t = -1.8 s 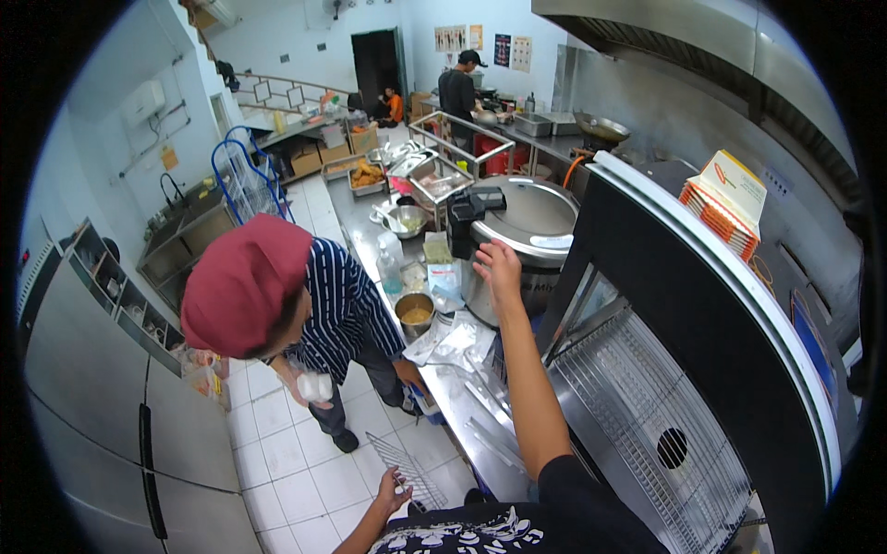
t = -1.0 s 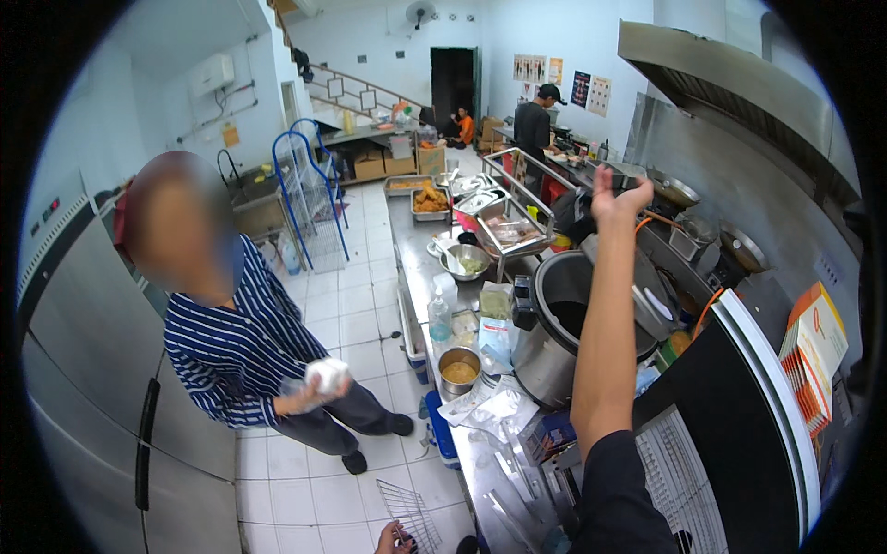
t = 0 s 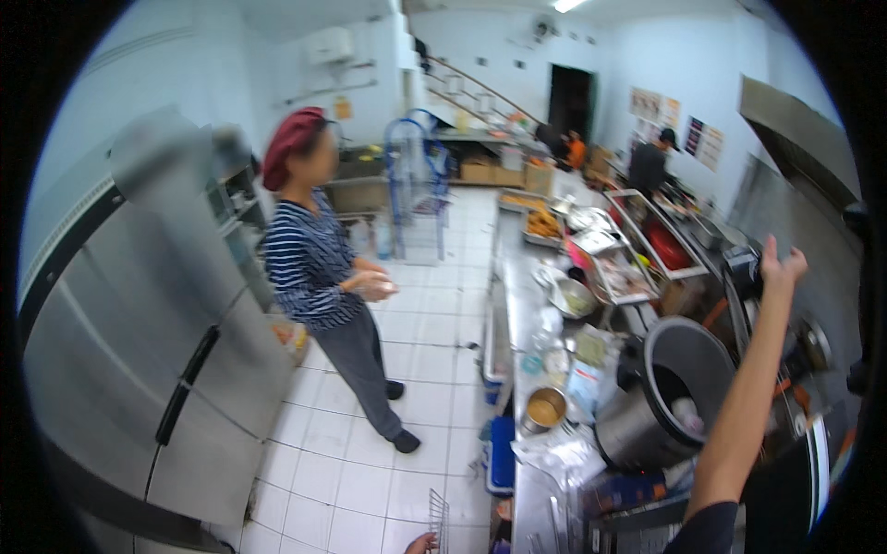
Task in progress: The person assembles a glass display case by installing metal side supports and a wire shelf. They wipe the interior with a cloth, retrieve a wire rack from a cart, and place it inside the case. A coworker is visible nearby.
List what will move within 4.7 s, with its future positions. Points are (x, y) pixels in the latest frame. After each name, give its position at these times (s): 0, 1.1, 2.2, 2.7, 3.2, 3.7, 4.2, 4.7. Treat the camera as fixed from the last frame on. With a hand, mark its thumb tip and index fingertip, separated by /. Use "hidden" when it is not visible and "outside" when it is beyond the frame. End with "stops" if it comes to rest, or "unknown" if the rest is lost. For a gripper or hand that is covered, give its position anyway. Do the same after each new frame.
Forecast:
rice cooker lid: (739, 305) (704, 389) stops
wire shelf rack: (438, 524) (451, 532) outside outside outside outside outside outside
metal side support strip: hidden (543, 551) outside outside outside stops
metal side support strip: (557, 524) (557, 524) (557, 524) (557, 524) (539, 535) (553, 553) (538, 545) (538, 545)
metal side support strip: (574, 515) (574, 515) (574, 515) (574, 515) (574, 515) (574, 515) (562, 517) (565, 539)
left hand: (432, 538)/(435, 541) (437, 527)/(438, 532) (437, 548)/(433, 550) outside outside outside outside outside
right hand: (790, 246)/(781, 244) (545, 540)/(548, 535) outside outside outside outside outside outside

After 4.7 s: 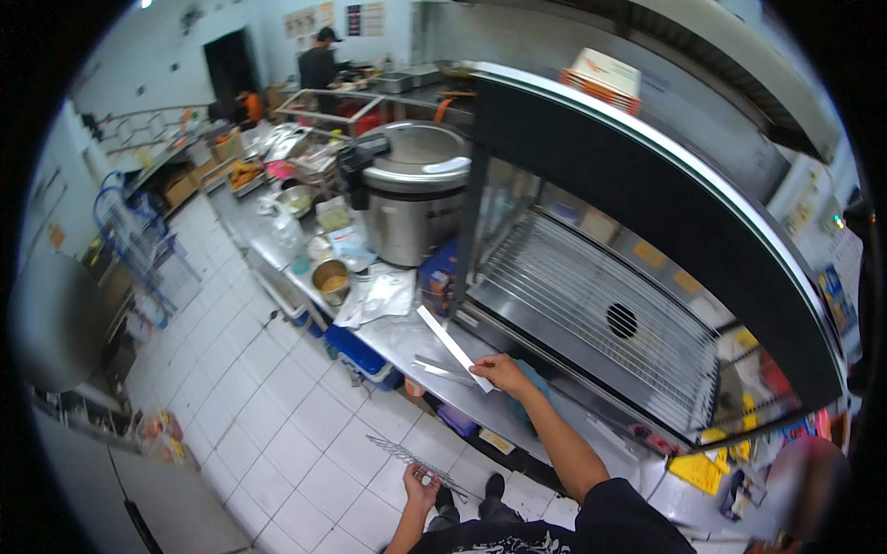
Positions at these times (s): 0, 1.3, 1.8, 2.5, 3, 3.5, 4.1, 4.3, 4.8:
wire shelf rack: (420, 467) (432, 457) (437, 456) (446, 462) (442, 454) (437, 453) (443, 463) (436, 465) (461, 499)
metal side support strip: (455, 348) (723, 358) (736, 375) (737, 380) stops
left hand: (413, 463)/(420, 465) (411, 446)/(415, 450) (414, 438)/(417, 444) (415, 434)/(418, 440) (420, 437)/(422, 443) (417, 437)/(419, 442) (426, 445)/(428, 446) (435, 467)/(442, 473) (442, 499)/(462, 499)
right hand: (473, 368)/(474, 370) (722, 393)/(723, 390) (725, 393)/(728, 390) (727, 391)/(728, 390) (732, 393)/(732, 393) (723, 395)/(726, 395) (492, 502)/(499, 487) (450, 505)/(454, 494) (491, 531)/(490, 535)

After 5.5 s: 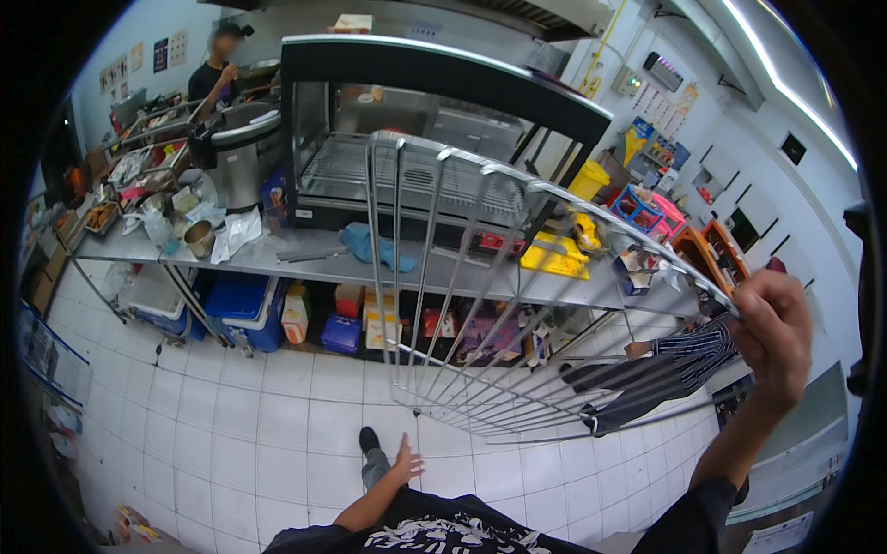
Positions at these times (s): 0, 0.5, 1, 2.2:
wire shelf rack: (506, 312) (447, 387) (407, 332) (440, 178)
left hand: (405, 432)/(407, 445) (362, 455)/(377, 428) (294, 441)/(274, 390) (338, 202)/(329, 195)
right hand: (740, 291)/(732, 314) (639, 226)/(645, 254) (692, 258)/(700, 221) (560, 233)/(566, 223)

